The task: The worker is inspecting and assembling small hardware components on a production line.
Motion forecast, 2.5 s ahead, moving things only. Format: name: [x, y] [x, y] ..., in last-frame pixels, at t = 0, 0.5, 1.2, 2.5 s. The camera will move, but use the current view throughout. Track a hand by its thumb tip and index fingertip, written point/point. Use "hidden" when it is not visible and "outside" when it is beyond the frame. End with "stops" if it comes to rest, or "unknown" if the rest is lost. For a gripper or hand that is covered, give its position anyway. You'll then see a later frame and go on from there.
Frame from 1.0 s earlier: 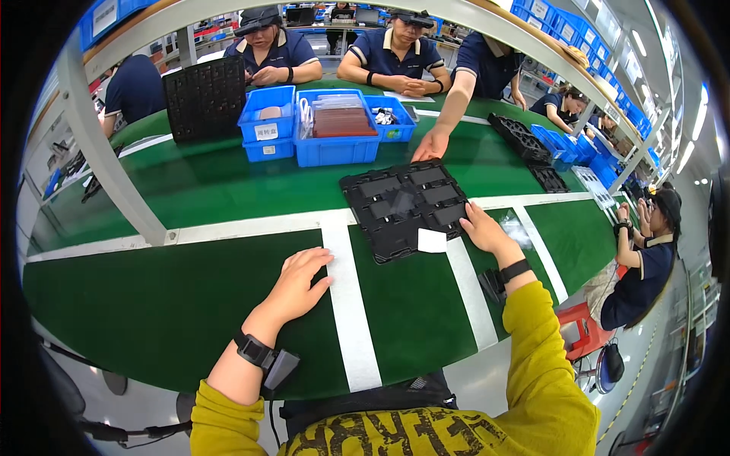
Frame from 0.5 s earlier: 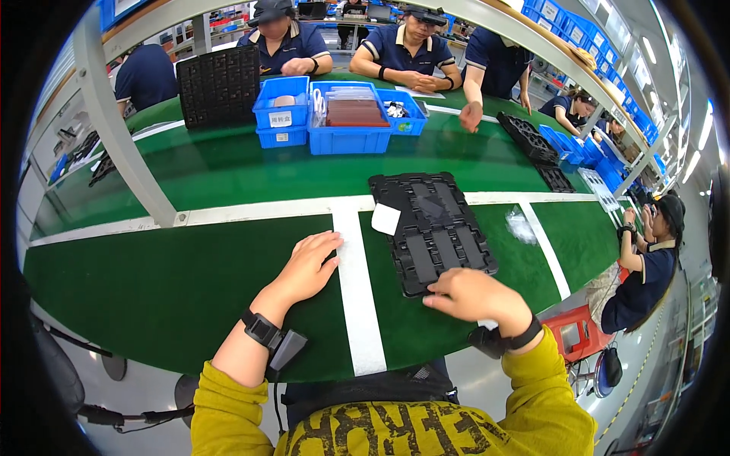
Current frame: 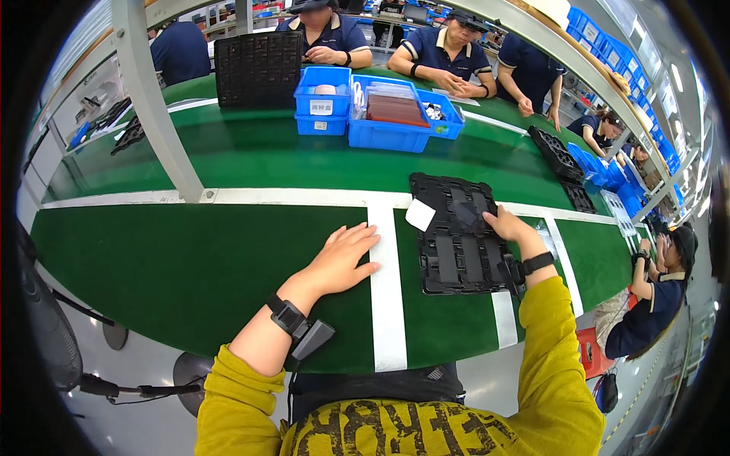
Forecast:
black plastic component tray: [460, 234] [436, 238] [384, 211] [396, 219]
small clear plastic film: [465, 213] [465, 213] [398, 182] [399, 191]
left hand: [376, 266]/[377, 238] [386, 286]/[382, 235] [356, 253]/[331, 210] [362, 253]/[339, 215]
right hand: [481, 214]/[498, 208] [457, 220]/[480, 210] [396, 184]/[404, 178] [402, 191]/[410, 193]

